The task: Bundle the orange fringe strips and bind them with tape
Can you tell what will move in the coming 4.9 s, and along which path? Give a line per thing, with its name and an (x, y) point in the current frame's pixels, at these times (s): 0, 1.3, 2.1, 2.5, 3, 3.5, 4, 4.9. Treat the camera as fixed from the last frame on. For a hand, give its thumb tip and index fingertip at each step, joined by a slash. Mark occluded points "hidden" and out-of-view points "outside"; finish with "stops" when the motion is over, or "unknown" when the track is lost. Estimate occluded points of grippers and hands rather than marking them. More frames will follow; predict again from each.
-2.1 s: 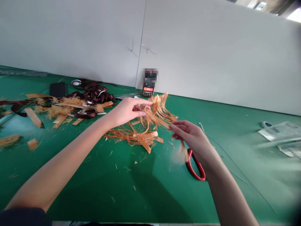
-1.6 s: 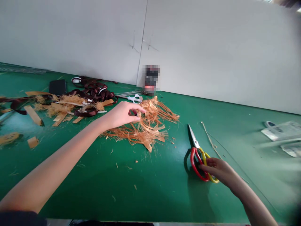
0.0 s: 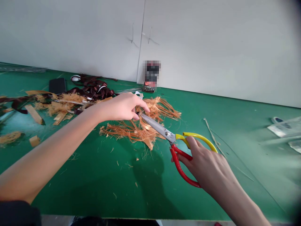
orange fringe on a wire stem: (159, 109) (159, 110) (156, 108) (171, 100) (225, 85) (156, 73) (138, 94) (147, 76)
large red and yellow scissors: (176, 141) (201, 152) stops
left hand: (138, 118)/(148, 114) (149, 113)/(151, 114) (140, 101)/(136, 85) (142, 128)/(141, 120) (143, 133)/(138, 126) (145, 88)/(141, 71) (132, 88)/(139, 73) (152, 137)/(151, 125)
right hand: (179, 151)/(185, 144) (168, 121)/(168, 103) (166, 92)/(159, 92) (197, 72)/(190, 71) (198, 79)/(193, 71) (200, 59)/(182, 49) (160, 93)/(163, 94) (183, 70)/(189, 78)

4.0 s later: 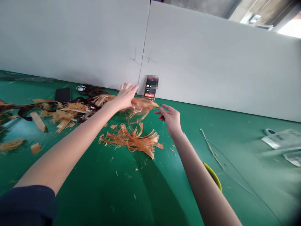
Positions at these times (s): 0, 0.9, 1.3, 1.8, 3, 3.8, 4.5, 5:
orange fringe on a wire stem: (139, 105) (147, 91) (161, 87) (141, 90) (126, 104) (127, 107) (127, 107) (130, 103)
loose bunch of orange fringe strips: (134, 141) (133, 140) (136, 151) (140, 155) stops
left hand: (133, 100)/(140, 86) (151, 146)/(150, 135) (154, 161)/(154, 156) (146, 108)/(151, 99) (136, 117)/(140, 117) (150, 121)/(154, 118) (150, 118)/(150, 121) (148, 118)/(152, 119)
right hand: (159, 105)/(161, 106) (178, 88)/(183, 95) (183, 85)/(191, 93) (162, 104)/(169, 109) (148, 120)/(151, 120) (154, 122)/(154, 121) (156, 125)/(151, 127) (158, 126)/(157, 124)

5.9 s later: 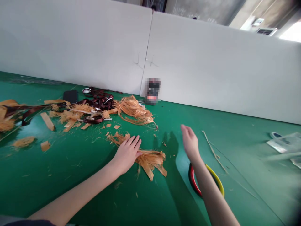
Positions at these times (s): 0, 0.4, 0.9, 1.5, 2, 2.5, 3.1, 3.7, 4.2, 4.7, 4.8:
loose bunch of orange fringe strips: (143, 157) (143, 159) (138, 155) (144, 159) (140, 158) (141, 159) (141, 140) stops
left hand: (141, 151)/(141, 141) (137, 141)/(135, 140) (100, 119)/(99, 114) (139, 150)/(142, 140) (132, 143)/(134, 135) (137, 161)/(137, 138) (138, 140)/(138, 130) (97, 113)/(99, 113) (109, 117)/(107, 118) (101, 125)/(104, 122) (100, 125)/(105, 123)
right hand: (182, 126)/(179, 126) (157, 141)/(161, 129) (148, 156)/(160, 132) (157, 141)/(160, 133) (146, 145)/(135, 140) (148, 157)/(148, 145) (146, 150)/(145, 140) (161, 142)/(159, 138) (169, 140)/(167, 137) (177, 138)/(177, 137) (177, 138)/(177, 137)

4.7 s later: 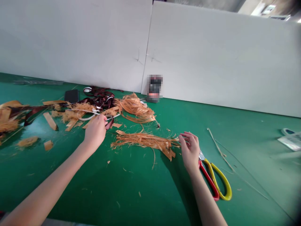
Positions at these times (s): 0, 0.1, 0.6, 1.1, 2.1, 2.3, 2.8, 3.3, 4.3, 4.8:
dark tape roll: hidden hidden (103, 110) (94, 103) (133, 115) (136, 119) (138, 119) (185, 134) hidden hidden
thin white strip: hidden hidden hidden hidden (121, 124) (125, 129) (110, 149) (103, 139) (94, 127) (94, 127)
left hand: (103, 124)/(106, 121) (101, 124)/(106, 122) (102, 113)/(104, 111) (91, 97)/(91, 103) (128, 124)/(126, 110) (124, 121)/(127, 120) (132, 127)/(131, 135) (102, 127)/(109, 120) (141, 118)/(140, 111) (141, 118)/(139, 111)
right hand: (181, 137)/(181, 135) (180, 136)/(180, 135) (181, 136)/(182, 136) (181, 136)/(182, 136) (135, 114)/(133, 113) (140, 114)/(136, 115) (142, 114)/(140, 116) (186, 129)/(182, 124) (144, 105)/(148, 104) (145, 104)/(149, 104)

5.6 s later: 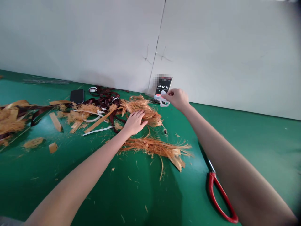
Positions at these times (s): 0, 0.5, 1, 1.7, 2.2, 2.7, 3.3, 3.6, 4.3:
orange fringe on a wire stem: (145, 111) (145, 111) (145, 111) (145, 111) (145, 114) (162, 131) (175, 126) (173, 115) (154, 133)
loose bunch of orange fringe strips: (153, 148) (153, 148) (156, 153) (140, 153) (118, 156) (94, 159) stops
small white scissors: (161, 99) (208, 94) (182, 120) (149, 154) (125, 151) (111, 147) stops
left hand: (147, 121)/(145, 113) (152, 118)/(146, 109) (151, 161)/(152, 149) (150, 160)/(147, 146) (144, 151)/(149, 141) (147, 148)/(151, 146) (144, 146)/(150, 145) (174, 152)/(189, 149) (128, 130)/(134, 132)
right hand: (163, 95)/(167, 97) (218, 93)/(218, 98) unknown

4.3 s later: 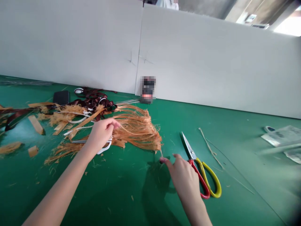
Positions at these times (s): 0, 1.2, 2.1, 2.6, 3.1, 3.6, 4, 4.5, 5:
orange fringe on a wire stem: (139, 129) (142, 133) (143, 136) stops
dark tape roll: hidden hidden hidden hidden (155, 119) (147, 120) (150, 115) (148, 114) (150, 127)
left hand: (114, 127)/(120, 128) (141, 122)/(142, 121) (93, 111)/(93, 111) (94, 106)/(95, 107) (150, 112)/(157, 110) (142, 107)/(147, 109) (146, 114)/(151, 109) (136, 108)/(148, 106) (148, 120)/(155, 118)
right hand: (166, 155)/(172, 160) (141, 157)/(139, 174) (194, 141)/(195, 139) unknown

